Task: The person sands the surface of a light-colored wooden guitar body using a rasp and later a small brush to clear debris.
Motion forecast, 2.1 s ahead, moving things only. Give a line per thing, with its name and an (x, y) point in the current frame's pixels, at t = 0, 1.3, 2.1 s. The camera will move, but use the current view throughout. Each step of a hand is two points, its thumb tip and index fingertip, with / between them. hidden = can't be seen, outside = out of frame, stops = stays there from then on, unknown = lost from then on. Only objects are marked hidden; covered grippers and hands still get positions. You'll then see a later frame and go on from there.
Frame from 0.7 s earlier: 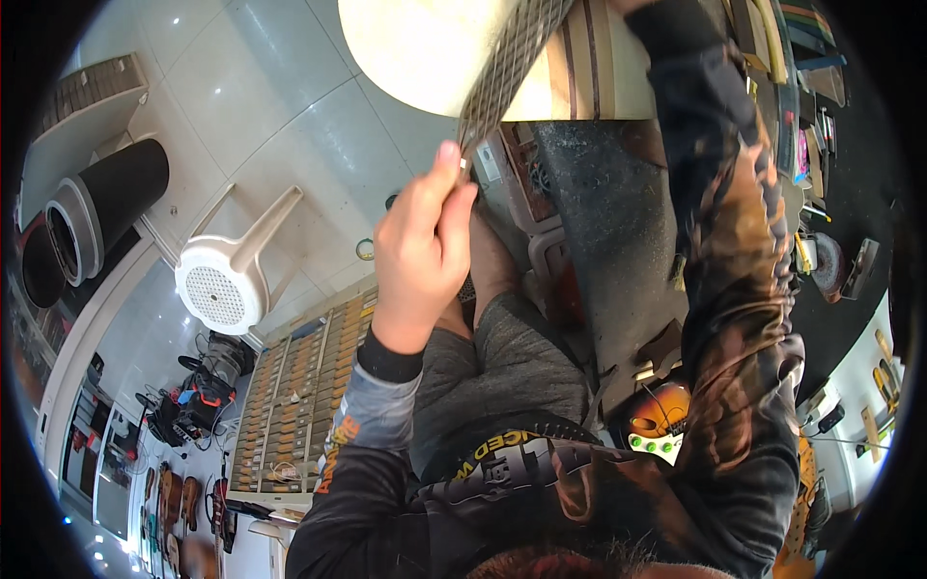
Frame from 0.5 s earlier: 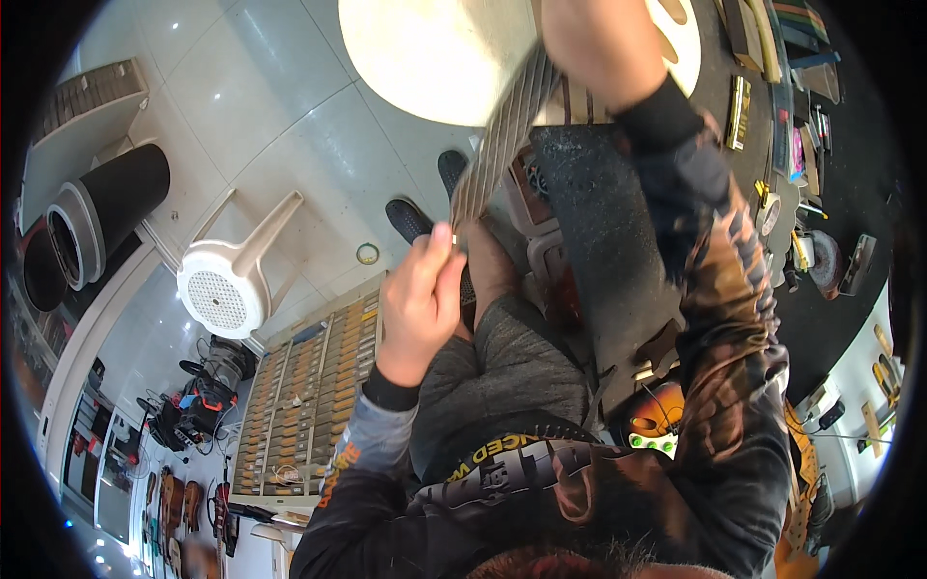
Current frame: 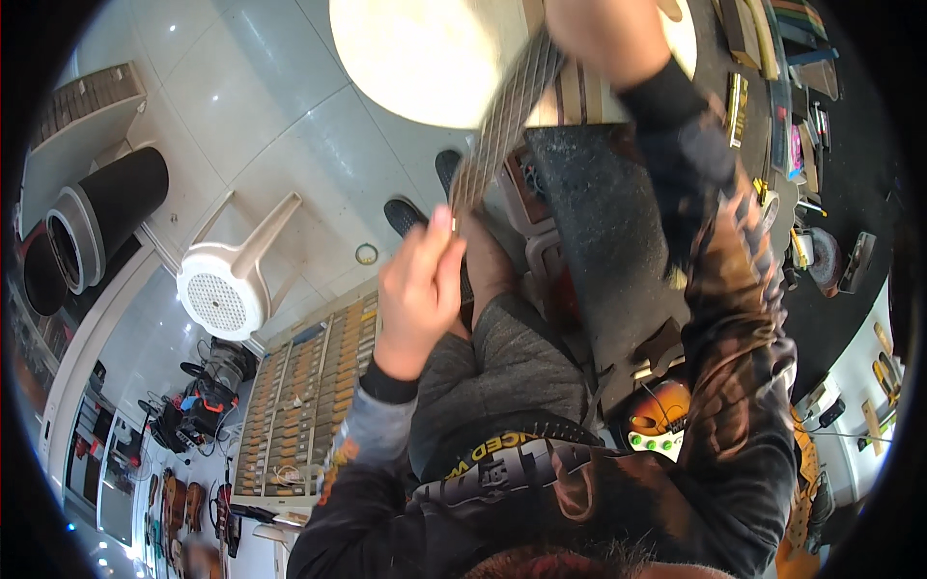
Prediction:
metal saw rasp: (507, 116) (456, 58) (438, 66)
left hand: (448, 240)/(435, 205) (412, 203)/(402, 167) (384, 223)/(374, 189)

